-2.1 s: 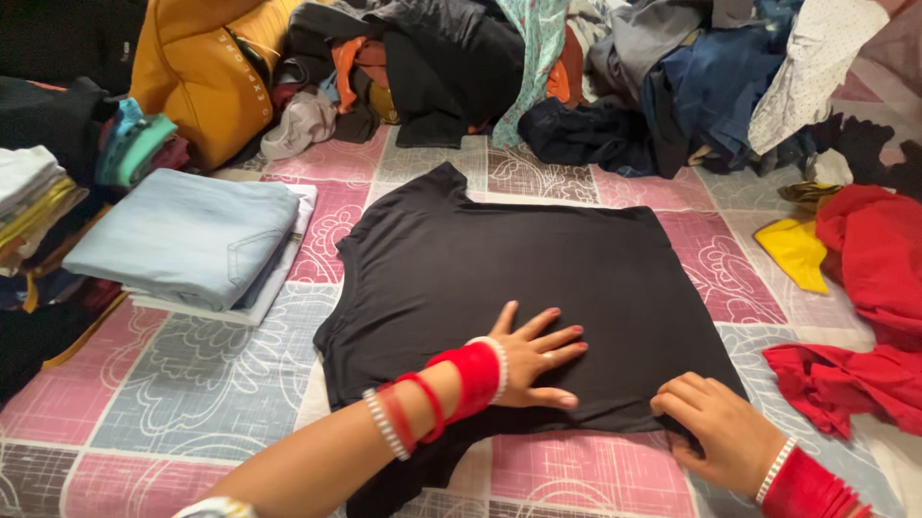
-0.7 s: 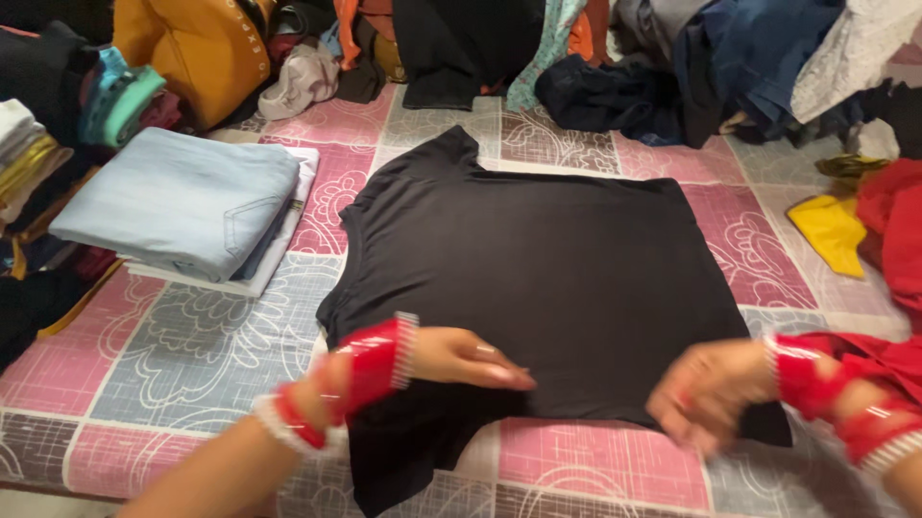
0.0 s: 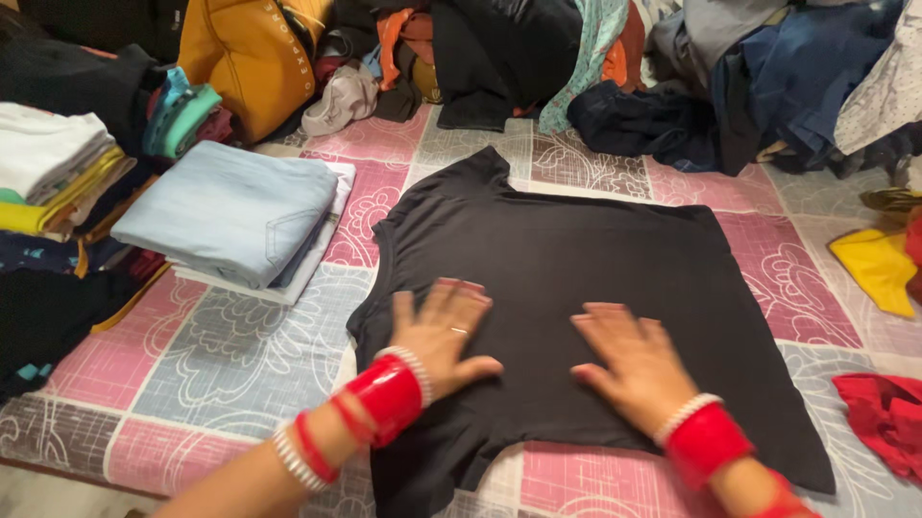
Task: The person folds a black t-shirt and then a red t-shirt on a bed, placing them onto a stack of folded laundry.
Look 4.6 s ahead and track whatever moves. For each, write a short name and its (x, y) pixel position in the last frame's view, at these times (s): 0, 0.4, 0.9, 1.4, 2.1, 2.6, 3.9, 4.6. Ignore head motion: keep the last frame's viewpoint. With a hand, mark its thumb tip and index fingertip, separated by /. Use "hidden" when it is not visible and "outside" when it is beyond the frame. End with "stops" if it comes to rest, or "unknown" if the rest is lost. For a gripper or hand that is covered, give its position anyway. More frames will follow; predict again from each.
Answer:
black t-shirt with white print: (562, 317) (562, 317) (558, 303) (550, 274) (550, 261) (550, 261) (564, 274) (570, 277)
left hand: (498, 372)/(483, 302) (469, 372)/(438, 298) (398, 412)/(392, 398) (417, 258)/(409, 265) (505, 315)/(521, 308) (527, 340)/(526, 281) (418, 325)/(388, 294) (378, 313)/(370, 275)
right hand: (584, 371)/(585, 322) (651, 393)/(655, 335) (801, 426)/(745, 380) (744, 323)/(736, 326) (597, 303)/(585, 292) (712, 316)/(726, 283) (479, 323)/(452, 316) (464, 330)/(434, 315)

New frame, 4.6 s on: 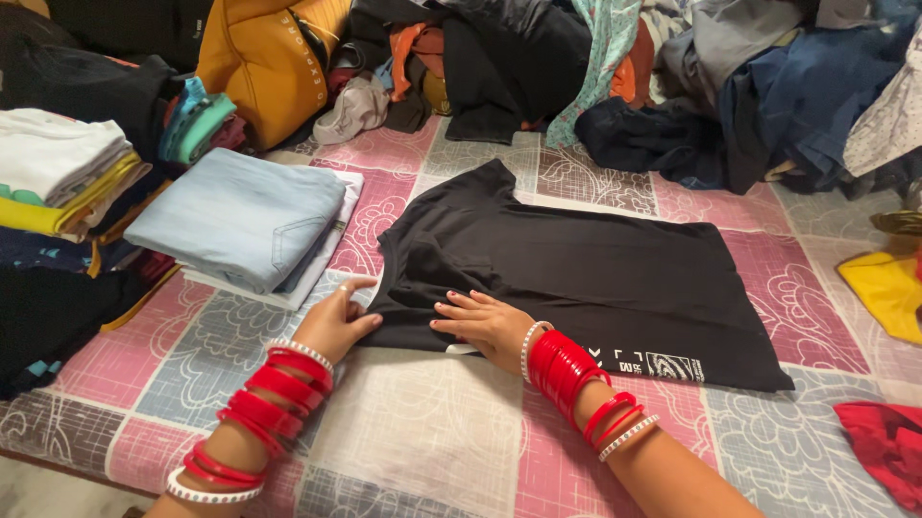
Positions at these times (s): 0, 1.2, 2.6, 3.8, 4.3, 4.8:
left hand: (379, 318)/(372, 281) (437, 343)/(408, 286) (406, 322)/(398, 275) (377, 344)/(395, 327) (459, 340)/(470, 298) (481, 289)/(465, 255)
right hand: (463, 337)/(434, 321) (455, 327)/(443, 320) (522, 294)/(540, 287) (509, 289)/(510, 270) (462, 335)/(467, 290) (524, 298)/(520, 273)

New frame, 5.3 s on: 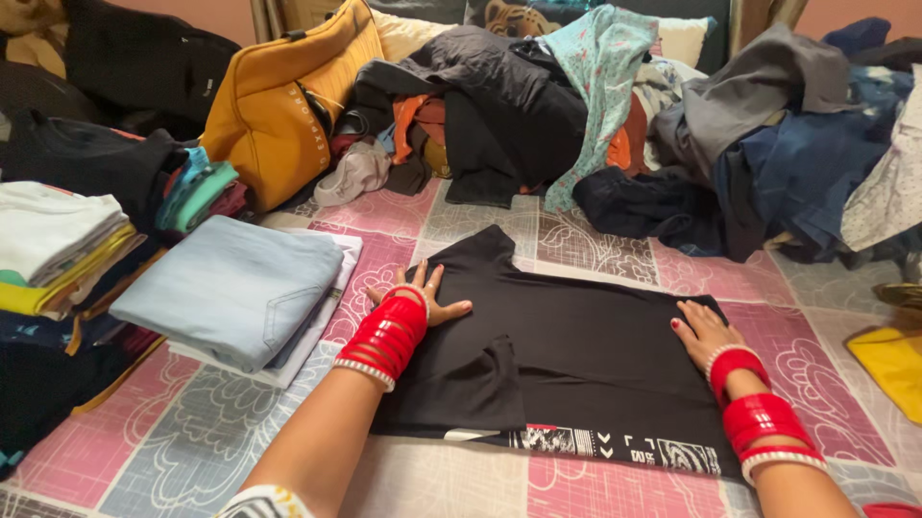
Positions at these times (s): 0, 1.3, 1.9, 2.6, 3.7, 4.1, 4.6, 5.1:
black t-shirt with white print: (555, 360) (547, 361) (550, 388) (560, 398) (572, 395) (577, 392) (564, 393) (563, 399)
left hand: (472, 309)/(439, 264) (449, 261)/(442, 244) (454, 324)/(448, 303) (446, 367)/(454, 345) (454, 334)/(430, 296) (432, 323)/(417, 296) (380, 315)/(380, 292) (379, 311)/(379, 303)
right hand: (697, 331)/(706, 318) (658, 319)/(649, 295) (724, 376)/(714, 361) (726, 393)/(699, 363) (640, 362)/(663, 361) (614, 340)/(635, 313) (697, 362)/(722, 339) (457, 341)/(443, 328)

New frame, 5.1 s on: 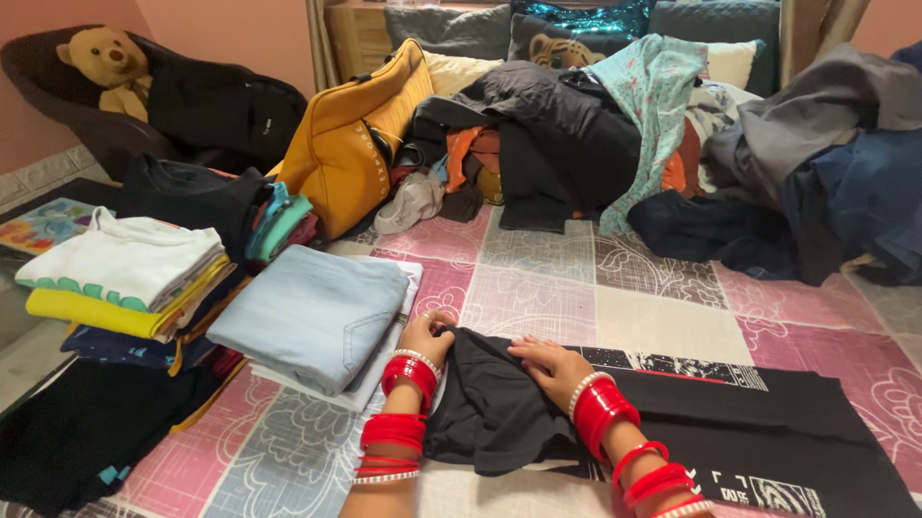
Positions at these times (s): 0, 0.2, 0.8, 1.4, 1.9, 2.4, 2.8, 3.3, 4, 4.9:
left hand: (448, 333)/(447, 326) (438, 323)/(440, 316) (462, 337)/(448, 329) (469, 325)/(453, 323) (461, 321)/(453, 319) (462, 351)/(465, 321) (484, 357)/(499, 335) (468, 324)/(479, 343) (483, 340)/(486, 330) (579, 370)/(566, 327)
right hand: (528, 363)/(514, 350) (537, 354)/(523, 349) (525, 372)/(515, 352) (509, 384)/(504, 346) (509, 387)/(514, 340) (635, 371)/(656, 340) (513, 485)/(504, 441) (588, 355)/(589, 351) (593, 371)/(595, 344) (549, 383)/(561, 337)

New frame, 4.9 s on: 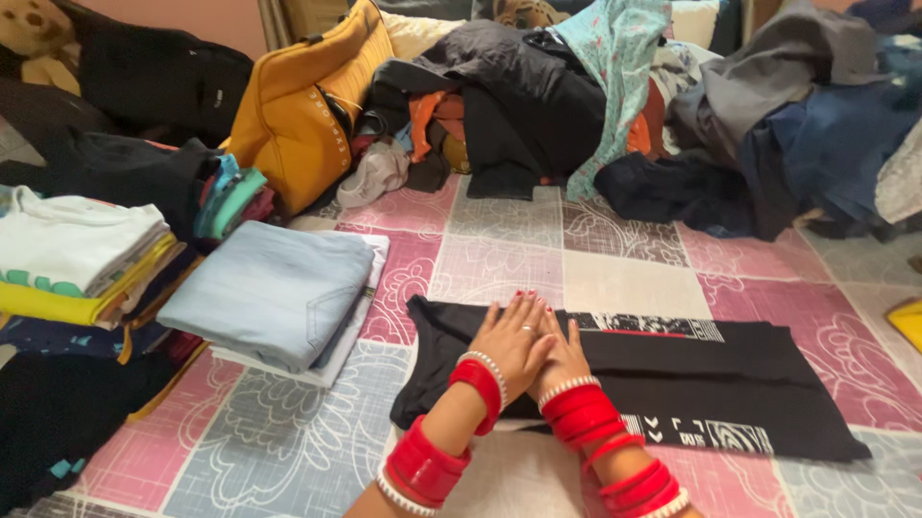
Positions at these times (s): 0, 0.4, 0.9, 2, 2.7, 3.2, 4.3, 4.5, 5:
black t-shirt with white print: (612, 377) (607, 380) (602, 387) (549, 388) (506, 380) (563, 376) (545, 370) stops
left hand: (546, 340)/(533, 298) (565, 361)/(547, 317) (559, 379)/(539, 325) (529, 329)/(589, 351) (453, 347)/(459, 338) (510, 350)/(506, 323) (547, 341)/(507, 303) (533, 335)/(491, 301) (512, 328)/(481, 298)
right hand: (517, 354)/(528, 308) (616, 348)/(621, 320) (651, 357)/(666, 330) (607, 328)/(584, 316) (589, 348)/(614, 320) (645, 338)/(649, 310) (590, 335)/(591, 314) (601, 331)/(623, 303) (631, 359)/(640, 329)

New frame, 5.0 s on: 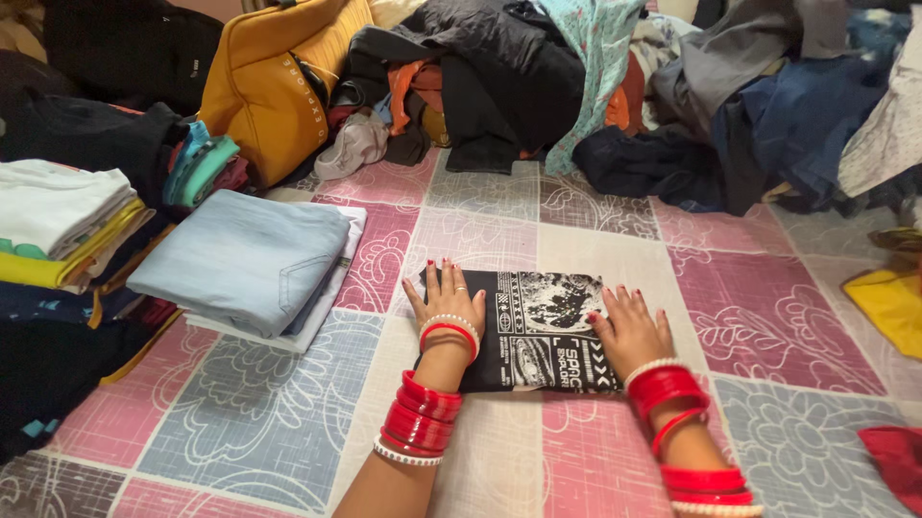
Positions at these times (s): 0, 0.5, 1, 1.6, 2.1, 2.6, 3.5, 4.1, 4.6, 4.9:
black t-shirt with white print: (519, 331) (517, 331) (505, 333) (505, 330) (514, 334) (500, 335) (495, 339) (497, 342) (497, 338) (516, 318)
left hand: (481, 292)/(451, 264) (495, 295)/(443, 263) (603, 280)/(578, 276) (609, 275)/(599, 263) (529, 323)/(505, 288) (532, 348)/(524, 307) (440, 337)/(415, 304) (537, 337)/(486, 292) (509, 423)/(528, 344) (498, 332)/(511, 305)
right hand: (592, 319)/(603, 292) (556, 353)/(592, 294) (557, 352)/(585, 301) (563, 353)/(593, 305) (580, 322)/(614, 288) (526, 296)/(551, 231) (458, 350)/(467, 303) (494, 303)/(491, 277) (521, 288)/(532, 263) (554, 341)/(546, 301)

